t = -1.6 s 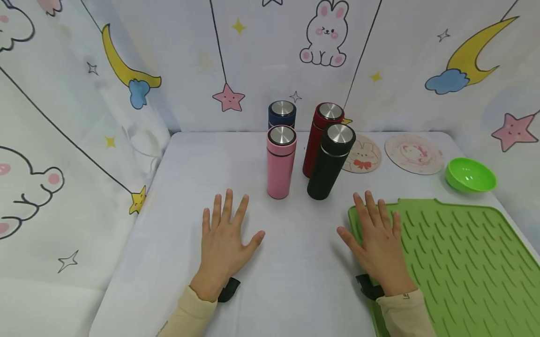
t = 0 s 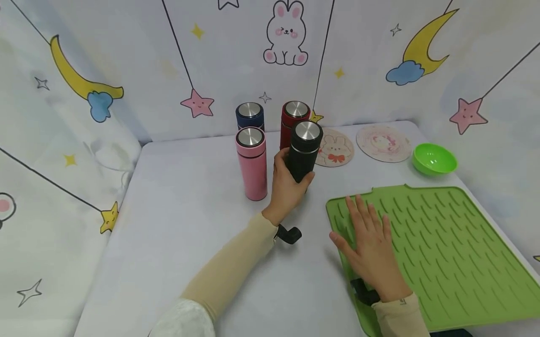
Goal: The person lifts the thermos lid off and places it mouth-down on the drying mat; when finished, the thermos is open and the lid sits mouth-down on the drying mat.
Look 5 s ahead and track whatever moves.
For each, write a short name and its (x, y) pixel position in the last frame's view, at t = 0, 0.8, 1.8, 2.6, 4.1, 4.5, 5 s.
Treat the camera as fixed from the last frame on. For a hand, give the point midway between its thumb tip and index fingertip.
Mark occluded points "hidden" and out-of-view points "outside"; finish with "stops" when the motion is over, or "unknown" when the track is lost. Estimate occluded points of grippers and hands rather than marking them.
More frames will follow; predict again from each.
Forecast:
black thermos body: (299, 166) (304, 192) (266, 228) (261, 222) (250, 213) (201, 205) (141, 188)
black thermos lid: (307, 137) (318, 169) (302, 211) (297, 206) (304, 199) (325, 209) (354, 207)
left hand: (302, 160) (309, 189) (279, 229) (271, 221) (252, 214) (204, 202) (141, 185)

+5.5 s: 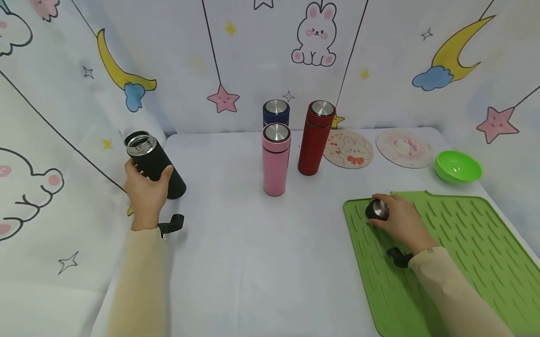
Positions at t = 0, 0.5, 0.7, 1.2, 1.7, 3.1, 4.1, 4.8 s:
pink thermos body: (275, 172) (275, 172) (275, 172) (275, 172) (275, 172) (280, 190) (279, 226) (282, 215)
pink thermos lid: (277, 137) (277, 137) (277, 137) (277, 137) (277, 137) (296, 171) (311, 213) (313, 203)
left hand: (153, 161) (156, 156) (153, 160) (197, 172) (272, 170) (288, 190) (288, 232) (285, 214)
right hand: (374, 210) (371, 209) (373, 206) (373, 210) (365, 223) (325, 198) (306, 212) (311, 198)

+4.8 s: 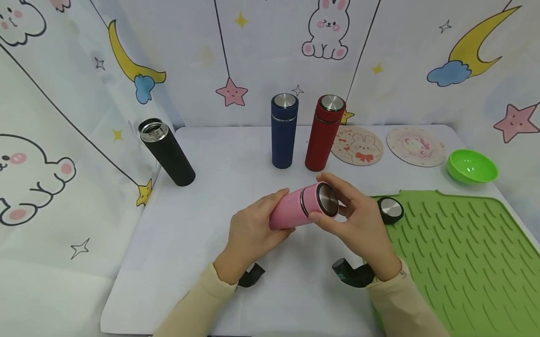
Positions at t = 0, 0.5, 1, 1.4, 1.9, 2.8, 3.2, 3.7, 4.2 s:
pink thermos body: (288, 211) (288, 221) (282, 223) (284, 204) (276, 209) (274, 200) (255, 177) (237, 156) (224, 144)
pink thermos lid: (321, 200) (323, 208) (318, 210) (316, 198) (306, 209) (324, 206) (347, 215) (366, 229) (393, 240)
left hand: (292, 211) (297, 223) (295, 228) (285, 203) (285, 207) (274, 201) (258, 182) (241, 156) (229, 142)
right hand: (318, 195) (316, 206) (315, 211) (315, 196) (302, 212) (322, 215) (343, 222) (364, 233) (389, 242)

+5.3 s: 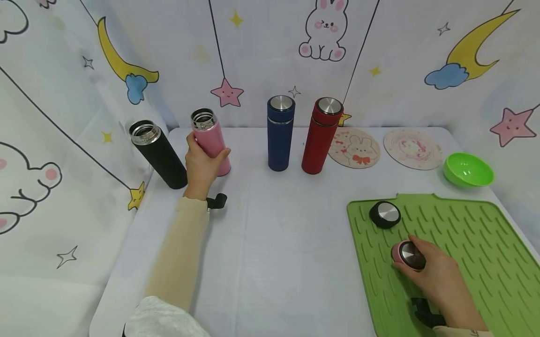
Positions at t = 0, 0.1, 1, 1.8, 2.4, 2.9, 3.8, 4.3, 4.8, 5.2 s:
pink thermos lid: (408, 256) (409, 256) (419, 261) stops
blue thermos body: (279, 146) (279, 146) (279, 146) (280, 145) (276, 152) (277, 180) (283, 211) (283, 216) (278, 228) (280, 214)
blue thermos lid: (281, 108) (281, 108) (281, 108) (281, 110) (273, 116) (285, 146) (317, 204) (318, 210) (315, 226) (313, 205)
left hand: (214, 140) (213, 140) (250, 164) (283, 135) (279, 140) (283, 170) (293, 208) (294, 215) (292, 228) (291, 215)
right hand: (405, 251) (405, 251) (379, 232) (358, 231) (354, 230) (342, 217) (307, 204) (307, 208) (302, 224) (309, 206)

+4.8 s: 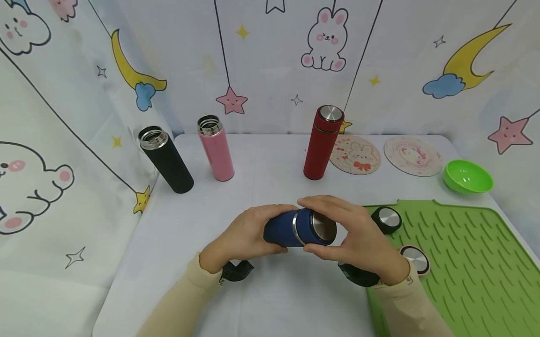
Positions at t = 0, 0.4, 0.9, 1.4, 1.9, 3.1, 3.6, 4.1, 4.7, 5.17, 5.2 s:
blue thermos body: (280, 230) (283, 217) (281, 211) (284, 220) (283, 214) (287, 226) (287, 232) (283, 223) (242, 210) (202, 203) (199, 202)
blue thermos lid: (316, 227) (315, 208) (322, 205) (319, 214) (317, 205) (324, 222) (329, 228) (339, 229) (358, 228) (391, 231) (394, 232)
left hand: (294, 231) (293, 218) (292, 209) (293, 220) (291, 215) (296, 227) (296, 235) (286, 227) (247, 210) (206, 201) (203, 201)
right hand: (304, 227) (311, 209) (314, 200) (308, 213) (312, 207) (313, 223) (318, 231) (329, 226) (348, 226) (382, 226) (384, 226)

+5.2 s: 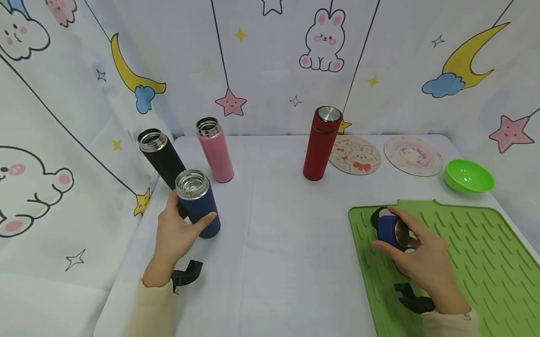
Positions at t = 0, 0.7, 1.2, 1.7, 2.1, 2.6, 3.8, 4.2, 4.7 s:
blue thermos body: (198, 204) (167, 200) (160, 198) stops
blue thermos lid: (393, 232) (459, 249) (458, 260) (456, 263) (460, 263) (464, 264) stops
left hand: (202, 202) (167, 197) (160, 195) (158, 196) (149, 200) (191, 204) (312, 154) (326, 143) (322, 144)
right hand: (384, 227) (456, 238) (457, 251) (456, 254) (460, 250) (456, 240) (390, 246) stops

